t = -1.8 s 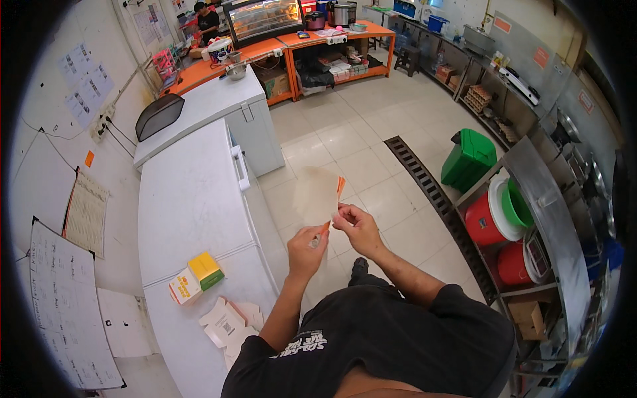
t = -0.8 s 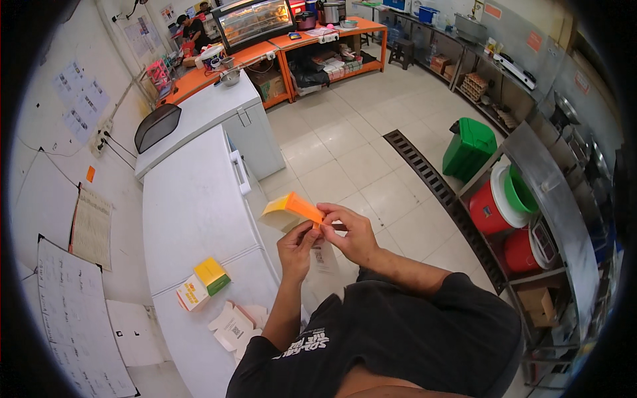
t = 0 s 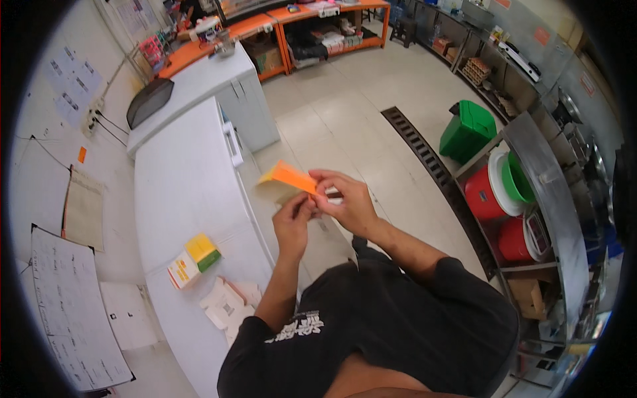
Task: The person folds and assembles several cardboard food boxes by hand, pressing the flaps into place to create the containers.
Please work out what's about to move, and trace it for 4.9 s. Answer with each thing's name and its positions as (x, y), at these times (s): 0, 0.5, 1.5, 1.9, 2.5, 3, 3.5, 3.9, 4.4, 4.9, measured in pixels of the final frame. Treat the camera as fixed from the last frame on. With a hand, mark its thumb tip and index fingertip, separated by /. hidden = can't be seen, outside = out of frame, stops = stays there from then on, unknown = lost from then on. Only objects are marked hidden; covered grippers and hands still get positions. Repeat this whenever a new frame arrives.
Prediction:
yellow, green and orange cardboard food box: (294, 185) (281, 179) (294, 202) (299, 201) (283, 193) (279, 197) (273, 212) (280, 216) (272, 202) (281, 187)
left hand: (309, 197)/(308, 188) (293, 189)/(295, 180) (278, 192)/(282, 182) (302, 207)/(308, 189) (302, 191)/(301, 181) (293, 182)/(289, 177) (295, 196)/(288, 179) (298, 202)/(288, 185) (302, 199)/(298, 188) (318, 186)/(312, 176)
right hand: (315, 194)/(317, 188) (308, 183)/(311, 179) (334, 192)/(317, 161) (317, 204)/(315, 173) (321, 207)/(319, 184) (321, 179)/(323, 176) (317, 187)/(316, 181) (311, 192)/(314, 185) (316, 192)/(306, 184) (328, 210)/(322, 192)

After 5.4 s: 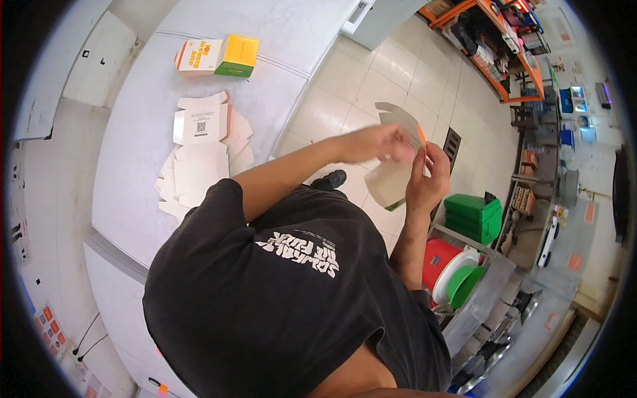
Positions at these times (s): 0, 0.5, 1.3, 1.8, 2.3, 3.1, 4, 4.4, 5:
yellow, green and orange cardboard food box: (396, 164) (386, 132) (389, 114) (391, 117) (396, 126) (376, 166) (434, 142) (431, 139) (420, 136)
left hand: (406, 151)/(405, 146) (402, 127)/(404, 119) (388, 121)/(390, 113) (389, 114)/(399, 108) (397, 131)/(406, 117) (387, 121)/(381, 118) (403, 141)/(406, 135) (399, 139)/(400, 140) (399, 134)/(396, 134)
right hand: (420, 147)/(427, 141) (416, 136)/(416, 132) (404, 138)/(405, 126) (408, 139)/(408, 130) (411, 143)/(415, 137) (392, 160)/(392, 152) (410, 155)/(415, 156) (405, 154)/(407, 151) (403, 151)/(412, 148)

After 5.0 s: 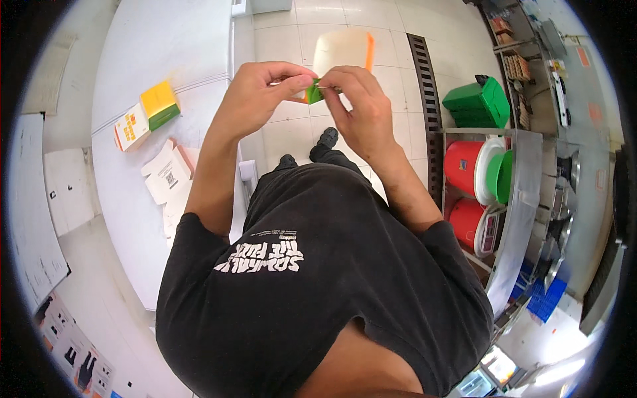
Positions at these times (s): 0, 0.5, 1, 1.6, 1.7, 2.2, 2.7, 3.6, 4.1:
yellow, green and orange cardboard food box: (333, 62) (344, 60) (345, 62) (316, 118) (319, 126) (320, 139) (318, 135) (309, 110) (316, 117)
left hand: (308, 76)/(311, 76) (310, 80)/(314, 79) (310, 82)/(314, 84) (307, 98)/(311, 98) (307, 100)/(311, 101) (305, 108)/(301, 112) (309, 108)/(303, 116) (287, 59)/(292, 60) (269, 50)/(298, 58)
right hand: (327, 88)/(330, 80) (325, 92)/(329, 84) (323, 95)/(328, 86) (320, 115)/(319, 105) (317, 118)/(318, 113) (314, 120)/(322, 116) (318, 130)/(321, 120) (311, 84)/(303, 68) (315, 51)/(312, 68)

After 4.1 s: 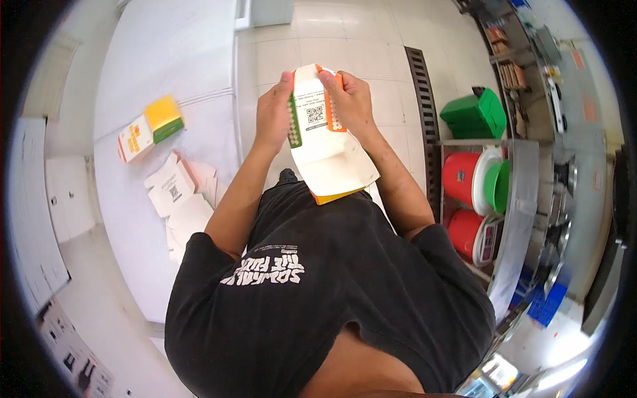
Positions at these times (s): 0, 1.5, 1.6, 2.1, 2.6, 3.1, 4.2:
yellow, green and orange cardboard food box: (323, 137) (124, 115) (125, 116) (128, 109) (147, 130) (148, 129) (160, 129)
yellow, green and orange cardboard food box: (151, 128) (151, 128) (151, 128) (108, 151) hidden hidden hidden
left hand: (280, 69)/(307, 78) (122, 110)/(111, 123) (128, 107)/(111, 122) (123, 102)/(106, 123) (129, 141)/(126, 150) (134, 142)/(128, 155) (210, 205)/(194, 214)
right hand: (323, 72)/(320, 87) (161, 123)/(129, 93) (165, 123)/(135, 93) (171, 120)/(138, 99) (173, 131)/(143, 117) (174, 130)/(149, 118) (184, 134)/(166, 114)

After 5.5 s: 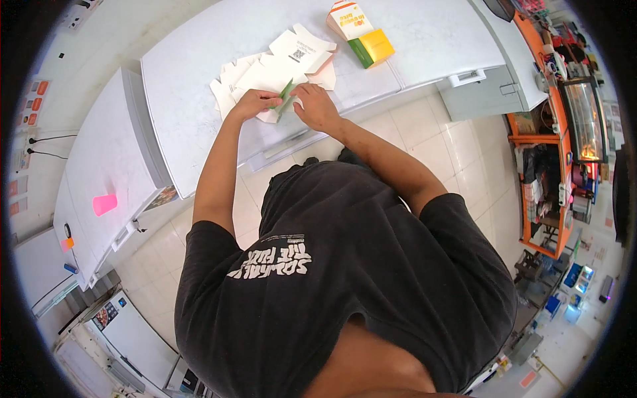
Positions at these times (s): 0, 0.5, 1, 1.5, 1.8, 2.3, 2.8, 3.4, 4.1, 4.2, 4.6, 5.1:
yellow, green and orange cardboard food box: (282, 75) (267, 53) (387, 121) (495, 220) (521, 294) (487, 293) (542, 238) (553, 146) (482, 36) (470, 25) (456, 39) (457, 66)
left hand: (281, 99)/(279, 97) (242, 65)/(239, 62) (325, 77)/(325, 75) (408, 137)/(407, 126) (449, 193)/(451, 184) (420, 211)/(423, 198) (472, 177)/(472, 169) (459, 120)/(462, 107) (435, 85)/(434, 74) (436, 78)/(435, 74) (435, 74)/(434, 67) (426, 129)/(432, 110)
right hand: (296, 104)/(293, 91) (286, 92)/(285, 75) (364, 100)/(366, 90) (422, 150)/(428, 149) (455, 204)/(462, 207) (451, 224)/(454, 217) (475, 202)/(482, 201) (474, 124)/(476, 118) (435, 89)/(440, 80) (433, 87)/(437, 80) (411, 92)/(438, 82) (450, 105)/(445, 115)

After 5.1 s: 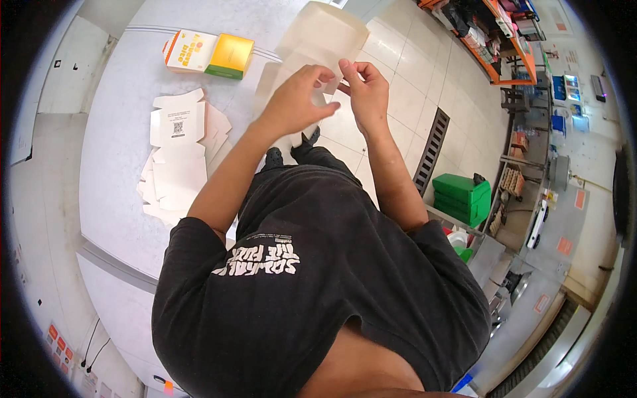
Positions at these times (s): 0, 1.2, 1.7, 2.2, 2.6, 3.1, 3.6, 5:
yellow, green and orange cardboard food box: (317, 55) (297, 72) (289, 78) (288, 58) (274, 48) (263, 52) (259, 39) (248, 66)
left hand: (337, 103)/(329, 78) (317, 81)/(315, 71) (283, 60)/(293, 59) (292, 68)/(297, 50) (314, 64)/(307, 46) (320, 56)/(312, 45) (324, 48)/(322, 35) (285, 77)/(289, 58)
right hand: (344, 59)/(345, 69) (329, 80)/(329, 73) (342, 88)/(344, 45) (315, 85)/(349, 44) (318, 90)/(336, 66) (345, 62)/(350, 59) (343, 53)/(352, 45) (333, 74)/(329, 64)

